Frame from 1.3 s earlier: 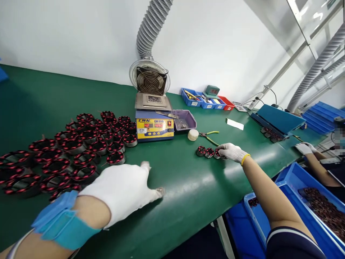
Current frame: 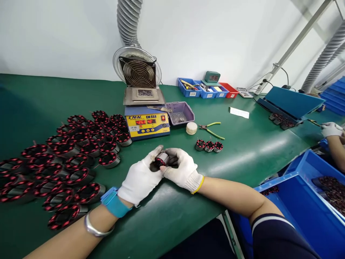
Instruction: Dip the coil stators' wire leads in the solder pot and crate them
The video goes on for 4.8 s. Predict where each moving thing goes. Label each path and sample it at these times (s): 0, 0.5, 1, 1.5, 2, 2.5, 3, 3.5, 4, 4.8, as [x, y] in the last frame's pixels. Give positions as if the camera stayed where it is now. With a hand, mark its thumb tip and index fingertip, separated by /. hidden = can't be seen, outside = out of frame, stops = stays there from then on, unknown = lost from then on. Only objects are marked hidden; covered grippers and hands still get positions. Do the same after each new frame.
black stator with red coils: [161, 160] [166, 154] [169, 153] [166, 155] [166, 154] [164, 116] [138, 74] [135, 76] [126, 101] [136, 98]
left hand: [164, 166]/[162, 148] [164, 161]/[160, 167] [160, 152]/[160, 161] [152, 154]/[151, 158] [163, 165]/[159, 171] [165, 159]/[166, 162] [173, 165]/[174, 164] [173, 163]/[174, 158] [155, 149]/[142, 135] [164, 154]/[142, 135]
right hand: [159, 169]/[164, 152] [165, 160]/[169, 148] [166, 159]/[170, 146] [165, 160]/[168, 147] [165, 158]/[170, 146] [164, 120]/[167, 108] [144, 86]/[140, 73] [143, 87]/[137, 74] [128, 103]/[131, 91] [139, 107]/[143, 102]

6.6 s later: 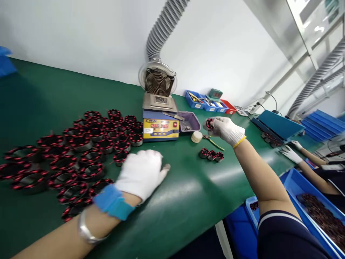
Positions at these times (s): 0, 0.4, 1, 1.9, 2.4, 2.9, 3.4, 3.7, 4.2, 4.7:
black stator with red coils: [203, 130] [229, 158] [226, 156] stops
black stator with red coils: [121, 158] [140, 162] [165, 169] [177, 164] [177, 160] [177, 157] [175, 158] [178, 154] [174, 157] [175, 155]
left hand: [168, 164]/[155, 160] [162, 162]/[140, 167] [174, 175]/[164, 163] [181, 169]/[179, 154] unknown

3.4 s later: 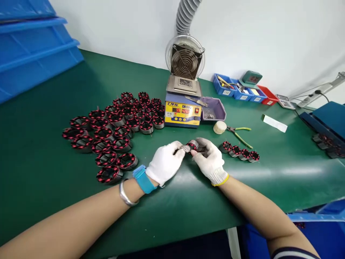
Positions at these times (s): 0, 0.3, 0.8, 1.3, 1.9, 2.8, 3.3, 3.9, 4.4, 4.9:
black stator with red coils: [192, 147] [196, 143] [191, 145] [193, 144] [203, 72] [188, 63] [172, 122] [190, 78] [185, 66] [190, 71]
left hand: [187, 149]/[185, 155] [183, 141]/[181, 141] [195, 153]/[188, 159] [195, 148]/[187, 156] [198, 162]/[196, 163] [199, 158]/[197, 154] [179, 139]/[164, 122] [189, 145]/[172, 122] [190, 147]/[177, 124] [189, 147]/[180, 125]
right hand: [192, 152]/[196, 140] [200, 140]/[197, 136] [194, 148]/[196, 137] [194, 148]/[199, 137] [202, 75]/[204, 61] [187, 70]/[188, 57] [166, 125]/[171, 109] [186, 85]/[187, 71] [187, 74]/[185, 72] unknown

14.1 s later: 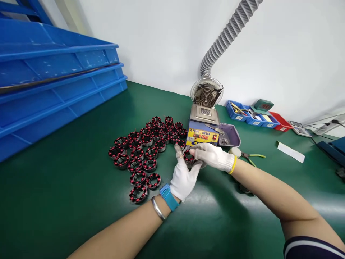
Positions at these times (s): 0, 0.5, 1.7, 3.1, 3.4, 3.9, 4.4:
black stator with red coils: [190, 156] [215, 104] [204, 118] [213, 102] [211, 104] [213, 103] [266, 152]
black stator with red coils: [180, 144] [180, 144] hidden hidden hidden hidden [193, 163]
left hand: [198, 161]/[176, 145] [203, 164]/[187, 145] [196, 155]/[187, 144] [196, 159]/[186, 143] [196, 160]/[184, 144] [196, 161]/[186, 144] [204, 168]/[194, 153]
right hand: [188, 153]/[187, 158] [214, 106]/[215, 104] [203, 120]/[205, 116] [210, 104]/[213, 101] [208, 107]/[212, 103] [209, 105]/[212, 102] [265, 152]/[259, 147]

